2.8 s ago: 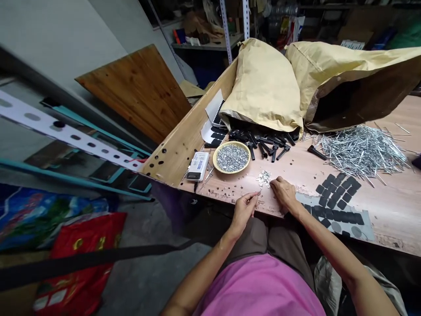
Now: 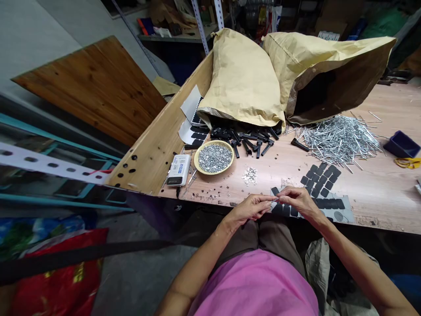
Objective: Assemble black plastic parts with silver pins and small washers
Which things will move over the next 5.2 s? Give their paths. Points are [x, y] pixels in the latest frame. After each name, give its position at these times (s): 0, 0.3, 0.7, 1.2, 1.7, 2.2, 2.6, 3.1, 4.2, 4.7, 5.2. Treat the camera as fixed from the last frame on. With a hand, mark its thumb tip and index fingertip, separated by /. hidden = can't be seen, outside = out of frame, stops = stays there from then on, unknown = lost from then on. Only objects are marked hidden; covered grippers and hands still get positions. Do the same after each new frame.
black plastic part with silver pin: [271, 199] [272, 199] [276, 199] [282, 201] [306, 191] hidden hidden hidden hidden hidden hidden
black plastic part: [299, 145] [299, 145] [299, 145] [299, 145] [299, 145] [299, 145] [299, 145] [309, 150] [294, 182] [284, 185] [266, 172]
left hand: [274, 203]/[280, 199] [274, 202]/[279, 200] [275, 201]/[283, 200] [282, 203]/[289, 202] [312, 181]/[309, 182] [304, 162]/[305, 155] [298, 150]/[305, 149] [307, 153]/[307, 149] [300, 187]/[287, 186] [290, 190]/[284, 188] [267, 172]/[265, 170]
right hand: [278, 199]/[276, 199] [281, 199]/[274, 199] [284, 198]/[277, 199] [289, 193]/[289, 204] [309, 190]/[299, 186] [331, 173]/[327, 176] [329, 183]/[322, 187] [329, 179]/[325, 187] [333, 180]/[328, 186] [388, 277]/[379, 267] [283, 155]/[278, 153]

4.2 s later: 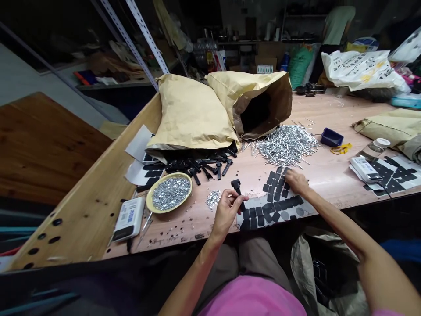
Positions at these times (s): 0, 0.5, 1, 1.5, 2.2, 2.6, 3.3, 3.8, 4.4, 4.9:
black plastic part: [238, 192] [232, 198] [216, 191] [206, 176] hidden hidden hidden hidden hidden hidden
bunch of black plastic parts: hidden hidden hidden hidden [199, 179] [198, 177] [199, 182] [225, 177] [230, 176] [227, 180]
left hand: [245, 196]/[237, 199] [238, 201]/[238, 201] [215, 191]/[218, 189] [209, 180]/[208, 181] [203, 171]/[208, 173] [206, 170]/[208, 172] [203, 174]/[208, 178] [232, 175]/[235, 174] [240, 176]/[238, 177] [239, 184]/[236, 184]
right hand: [287, 179]/[286, 185] [341, 250]/[337, 244] [237, 169]/[234, 169] [221, 167]/[225, 166] [204, 190]/[203, 186] [204, 164]/[205, 161] [204, 160]/[205, 151] [232, 184]/[230, 185] [270, 155]/[269, 157] [270, 159]/[269, 161]

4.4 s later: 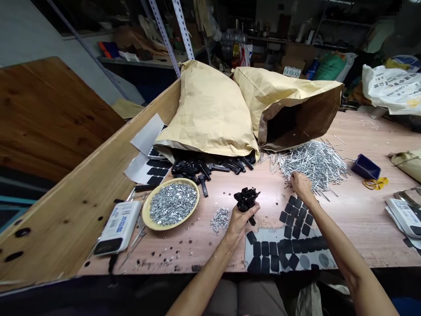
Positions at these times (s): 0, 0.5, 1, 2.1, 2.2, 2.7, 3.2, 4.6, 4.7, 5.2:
bunch of black plastic parts: [247, 201] [244, 209] [236, 209] [242, 214] [239, 206] [246, 207] [245, 210] [243, 197] [248, 201] [249, 197]
left hand: [260, 206]/[256, 204] [259, 219]/[254, 214] [250, 218]/[245, 213] [255, 221]/[251, 215] [254, 217]/[250, 210] [255, 212]/[250, 204] [259, 219]/[256, 206] [257, 206]/[254, 200] [259, 205]/[256, 199] [252, 203]/[246, 197]
right hand: [293, 177]/[291, 179] [293, 183]/[290, 183] [280, 187]/[279, 189] [282, 171]/[281, 174] [279, 172]/[277, 176] [272, 189]/[267, 188] [276, 177]/[272, 171] [282, 162]/[281, 164] [280, 166]/[279, 168] [270, 168]/[265, 168]

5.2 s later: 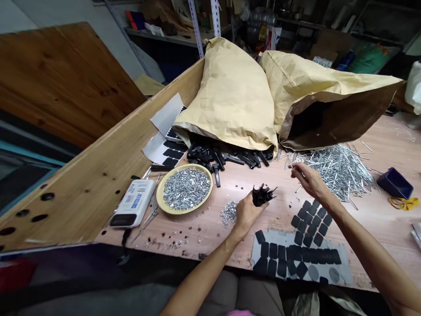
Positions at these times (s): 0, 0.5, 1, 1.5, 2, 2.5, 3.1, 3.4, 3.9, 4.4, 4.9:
bunch of black plastic parts: [262, 196] [271, 200] [265, 198] [263, 194] [279, 205] [276, 201] [294, 193] [289, 191] [279, 187] [261, 187] [255, 192]
left hand: [266, 204]/[260, 196] [275, 207]/[272, 199] [277, 204]/[272, 195] [275, 201]/[269, 198] [279, 211]/[278, 208] [287, 212]/[279, 201] [286, 192]/[283, 192] [292, 196]/[286, 190] [281, 183]/[278, 181] [259, 178]/[258, 188] [260, 214]/[263, 226]
right hand: [291, 170]/[285, 168] [279, 200]/[276, 200] [307, 175]/[305, 177] [289, 171]/[285, 172] [290, 191]/[294, 186] [305, 201]/[299, 183] [287, 197]/[285, 187] [287, 192]/[287, 183] [278, 190]/[275, 182] [262, 191]/[266, 180] [273, 233]/[265, 229]

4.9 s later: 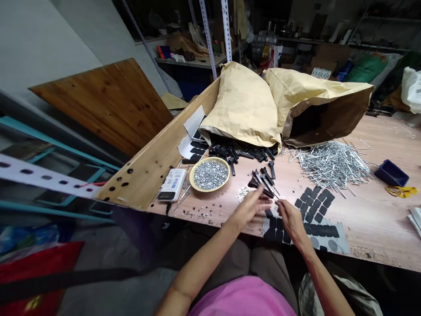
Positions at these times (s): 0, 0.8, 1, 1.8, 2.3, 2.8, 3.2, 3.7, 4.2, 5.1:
black plastic part with silver pin: hidden hidden hidden [254, 202] [258, 208] [260, 212] [265, 209] [271, 209] [281, 209] [287, 240]
left hand: [268, 185]/[270, 196] [242, 200]/[244, 201] [241, 197]/[243, 199] [259, 202]/[261, 198] [263, 209]/[267, 206] [263, 212]/[268, 212] [266, 210]/[272, 208] [273, 211]/[279, 209] [276, 213]/[283, 212] [295, 224]/[291, 219]
right hand: [278, 204]/[273, 204] [250, 188]/[250, 193] [252, 187]/[250, 190] [261, 200]/[257, 198] [263, 206]/[261, 203] [268, 210]/[264, 210] [271, 207]/[268, 208] [279, 208]/[273, 207] [284, 209]/[281, 211] [292, 239]/[281, 230]

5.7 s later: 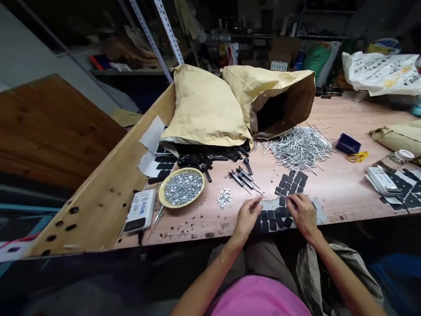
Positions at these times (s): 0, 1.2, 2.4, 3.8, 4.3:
black plastic part with silver pin: [236, 179] [237, 180] [228, 189] [232, 200] [245, 204]
left hand: [261, 204]/[263, 197] [242, 179]/[232, 173] [249, 190]/[251, 192] [237, 198]/[239, 194] [249, 206]/[253, 202]
right hand: [287, 198]/[284, 201] [292, 191]/[295, 196] [341, 257]/[338, 252] [236, 192]/[240, 189] [250, 200]/[248, 200]

